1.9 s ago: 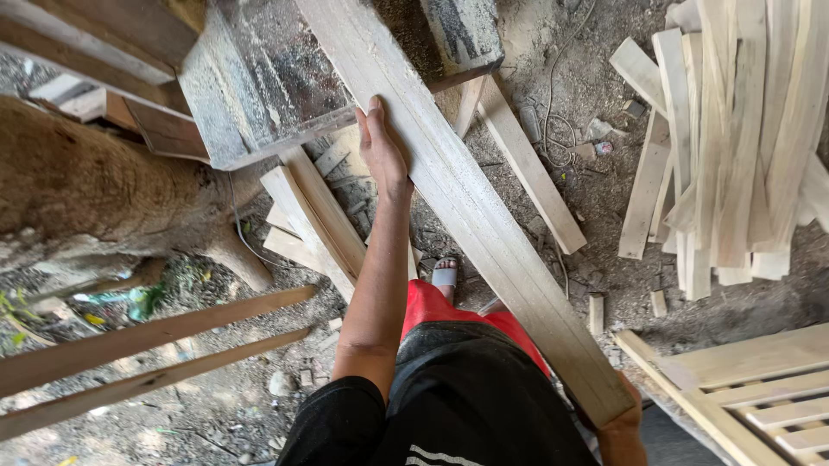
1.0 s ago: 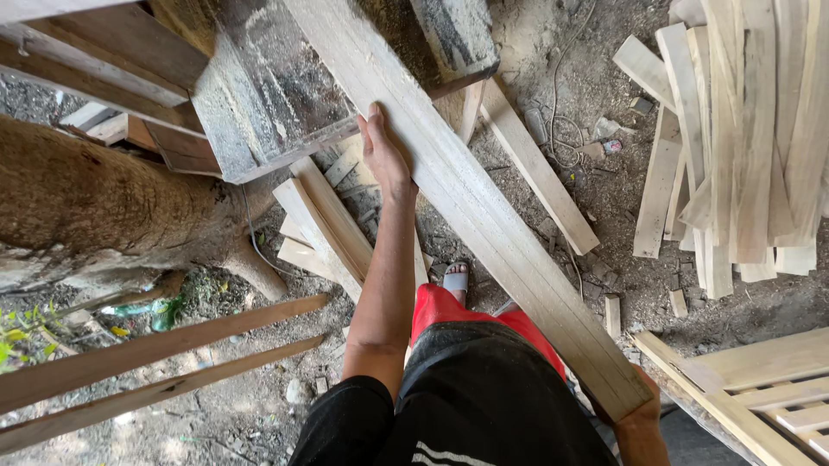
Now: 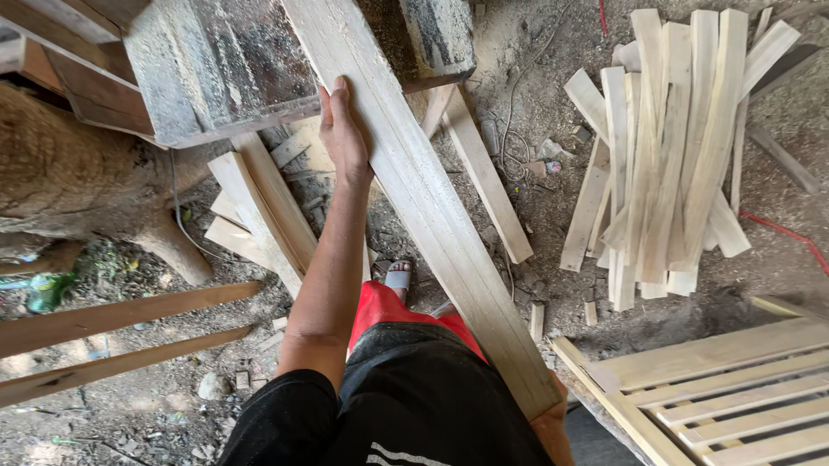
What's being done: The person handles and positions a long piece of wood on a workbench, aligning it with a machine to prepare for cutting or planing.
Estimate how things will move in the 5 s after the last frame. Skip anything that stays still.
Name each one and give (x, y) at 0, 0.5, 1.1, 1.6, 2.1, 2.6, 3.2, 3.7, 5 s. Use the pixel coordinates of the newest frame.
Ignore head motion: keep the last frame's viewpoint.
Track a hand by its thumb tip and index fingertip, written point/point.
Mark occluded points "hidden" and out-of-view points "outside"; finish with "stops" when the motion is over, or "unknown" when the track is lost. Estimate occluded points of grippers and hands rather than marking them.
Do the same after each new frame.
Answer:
long pale wooden plank: (412, 181) (414, 183) (414, 183) (413, 183) (416, 182) (417, 182) (415, 181) (418, 183) (432, 180)
left hand: (342, 90)/(320, 89) (342, 90)/(322, 87) (340, 85)/(323, 78) (353, 116)/(329, 109) (350, 112)/(328, 108) (351, 110)/(329, 105) (348, 106)/(327, 101) (350, 102)/(329, 97) (359, 90)/(332, 84)
right hand: (558, 358)/(537, 348) (554, 360)/(533, 349) (554, 362)/(532, 350) (546, 354)/(522, 344) (548, 354)/(526, 343) (546, 351)/(526, 338) (545, 347)/(525, 335) (548, 347)/(526, 336) (544, 338)/(522, 330)

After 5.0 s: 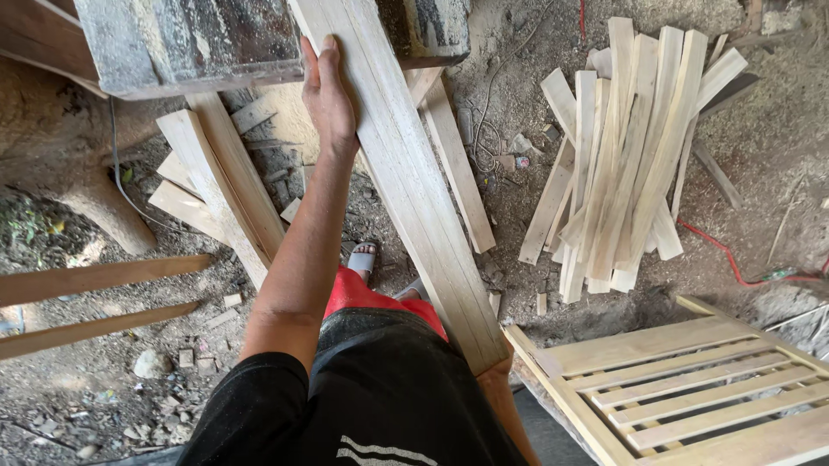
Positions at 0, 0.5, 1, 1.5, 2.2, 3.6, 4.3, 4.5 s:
long pale wooden plank: (402, 162) (393, 161) (375, 155) (373, 153) (366, 156) (365, 145) (372, 143) (373, 139)
left hand: (333, 55)/(303, 46) (357, 147)/(346, 134) (439, 269)/(395, 243) (434, 270)/(389, 243) (426, 270)/(383, 241) (421, 271)/(381, 243) (421, 264)/(381, 237) (423, 263)/(381, 234)
right hand: (497, 327)/(477, 319) (469, 306)/(478, 282) (461, 242)/(443, 240) (455, 238)/(436, 242) (450, 241)/(435, 246) (440, 241)/(424, 246) (440, 237)/(424, 243) (441, 234)/(423, 238)

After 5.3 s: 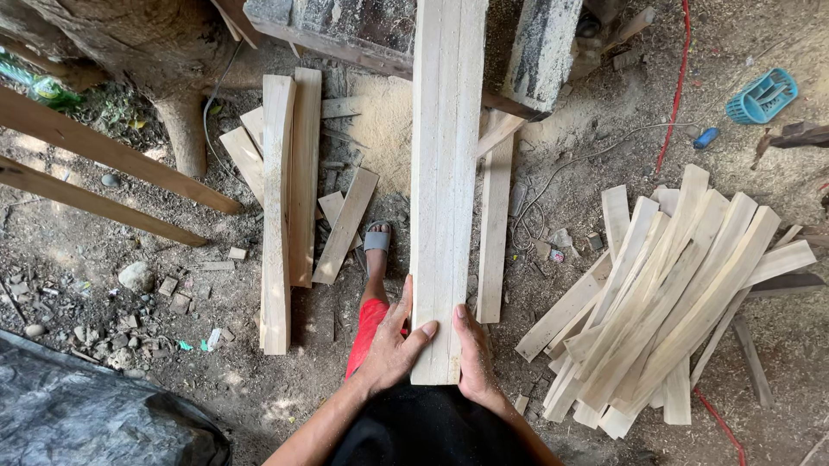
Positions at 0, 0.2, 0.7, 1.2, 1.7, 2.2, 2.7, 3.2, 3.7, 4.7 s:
left hand: (432, 327)/(406, 277) (433, 327)/(407, 275) (436, 323)/(409, 272) (427, 319)/(402, 268) (425, 320)/(402, 265) (426, 316)/(401, 264) (427, 312)/(403, 261) (428, 309)/(406, 259) (432, 312)/(410, 264) (430, 307)/(409, 257)
right hand: (463, 312)/(445, 305) (465, 310)/(447, 303) (469, 308)/(453, 296) (458, 305)/(445, 294) (457, 304)/(441, 294) (459, 300)/(445, 288) (459, 300)/(446, 288) (462, 295)/(451, 287) (459, 301)/(453, 290) (463, 293)/(442, 285)

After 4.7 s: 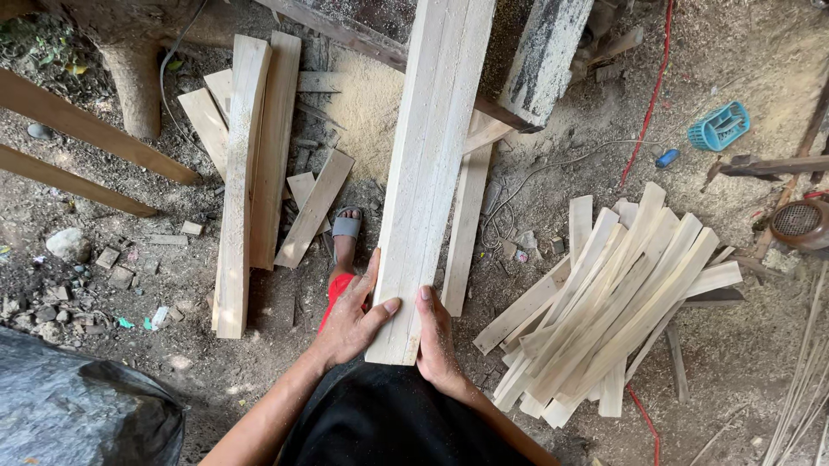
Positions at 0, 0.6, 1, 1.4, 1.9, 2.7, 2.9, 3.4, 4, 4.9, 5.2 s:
long pale wooden plank: (426, 168) (420, 166) (420, 166) (421, 166) (416, 162) (406, 168) (406, 165) (414, 163) (423, 158) (404, 155) (399, 158)
left hand: (395, 304)/(375, 249) (393, 302)/(372, 249) (393, 299)/(373, 245) (394, 298)/(371, 243) (393, 297)/(370, 243) (383, 295)/(361, 238) (383, 293)/(360, 238) (389, 287)/(368, 233) (392, 291)/(374, 237) (375, 271)/(357, 217) (366, 275)/(348, 219)
right hand: (429, 292)/(408, 280) (427, 287)/(410, 276) (428, 285)/(413, 274) (428, 285)/(415, 272) (427, 282)/(413, 270) (418, 277)/(403, 264) (418, 276)/(406, 263) (425, 273)/(411, 260) (425, 279)/(406, 270) (410, 261)/(397, 249) (404, 265)/(396, 249)

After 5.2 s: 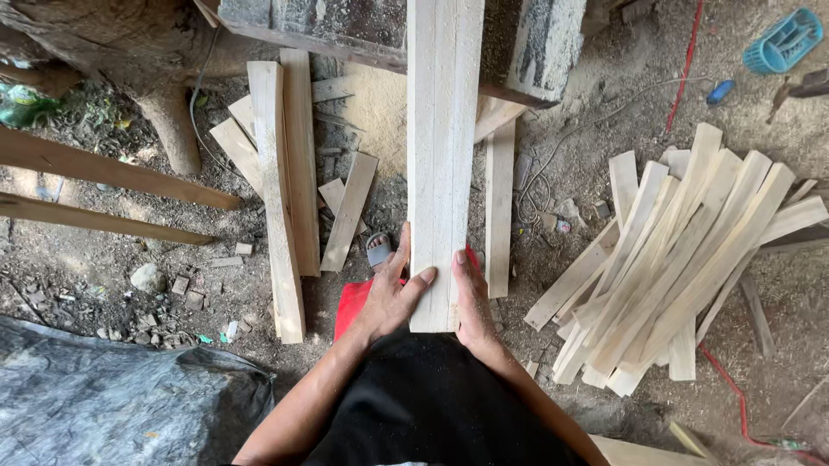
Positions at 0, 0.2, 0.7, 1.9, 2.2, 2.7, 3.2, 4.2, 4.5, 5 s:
long pale wooden plank: (442, 155) (441, 152) (442, 148) (432, 142) (430, 142) (429, 141) stops
left hand: (429, 272)/(403, 222) (429, 276)/(401, 223) (430, 271)/(404, 221) (425, 256)/(400, 204) (422, 254)/(402, 204) (421, 251)/(399, 203) (421, 249)/(399, 201) (422, 245)/(401, 194) stops
right hand: (462, 257)/(451, 244) (463, 254)/(454, 240) (465, 250)/(450, 242) (457, 238)/(440, 233) (454, 238)/(438, 232) (452, 236)/(438, 229) (454, 230)/(440, 229) (453, 229)/(439, 222) stops

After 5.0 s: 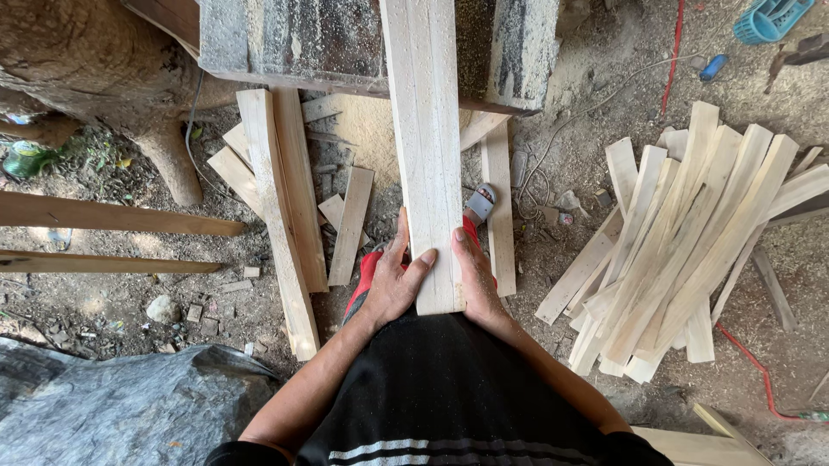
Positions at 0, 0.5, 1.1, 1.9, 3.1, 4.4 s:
long pale wooden plank: (427, 149) (429, 146) (424, 137) (423, 134) (424, 128) (432, 131)
left hand: (431, 256)/(401, 208) (431, 254)/(401, 205) (430, 251)/(400, 203) (431, 247)/(401, 200) (430, 241)/(399, 196) (434, 237)/(401, 192)
right hand: (463, 234)/(447, 228) (463, 232)/(448, 226) (461, 231)/(442, 229) (462, 227)/(444, 224) (461, 221)/(446, 217) (465, 216)/(446, 215)

